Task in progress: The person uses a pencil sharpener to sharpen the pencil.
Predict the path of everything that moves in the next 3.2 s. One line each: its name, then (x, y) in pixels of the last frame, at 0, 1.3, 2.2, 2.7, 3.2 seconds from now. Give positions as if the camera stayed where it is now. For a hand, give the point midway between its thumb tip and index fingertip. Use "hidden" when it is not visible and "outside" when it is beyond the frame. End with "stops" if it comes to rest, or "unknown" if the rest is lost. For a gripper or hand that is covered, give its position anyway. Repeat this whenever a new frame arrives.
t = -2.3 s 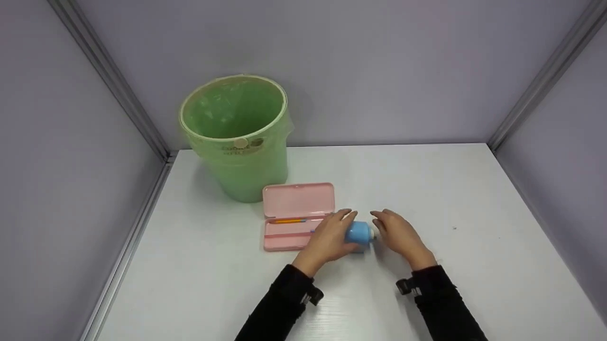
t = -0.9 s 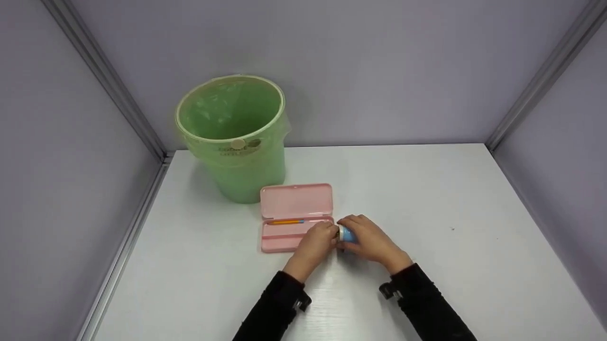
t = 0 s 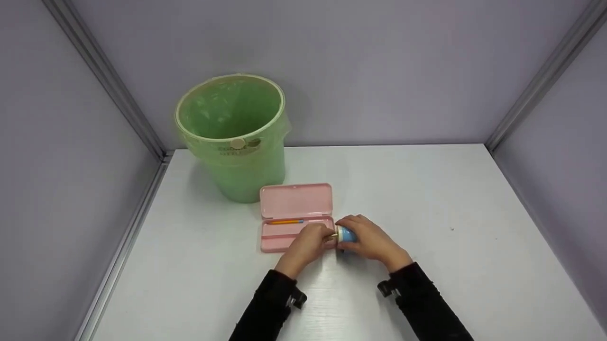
left hand: (336, 237) (334, 238) (331, 239) (328, 236) (322, 236)

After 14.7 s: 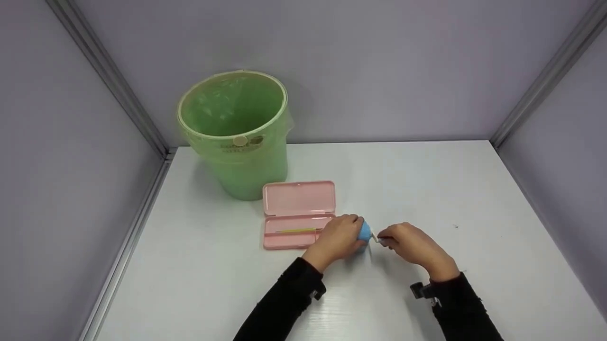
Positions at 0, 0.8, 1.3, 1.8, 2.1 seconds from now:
right hand: (380, 241) (379, 228) (377, 221) (373, 213) (372, 213)

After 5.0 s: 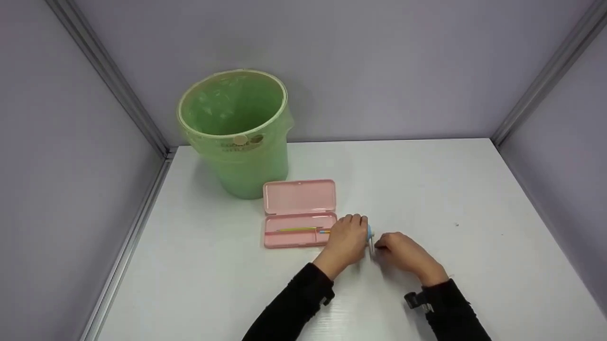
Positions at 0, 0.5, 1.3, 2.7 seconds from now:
right hand: (377, 250) (378, 241) (378, 224) (371, 219)

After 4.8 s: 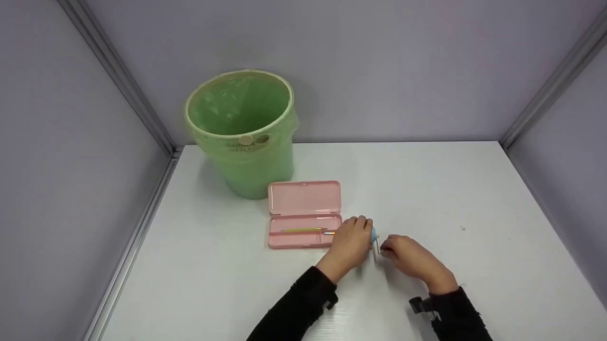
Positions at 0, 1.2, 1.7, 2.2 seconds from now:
right hand: (382, 251) (384, 227) (381, 218) (378, 215)

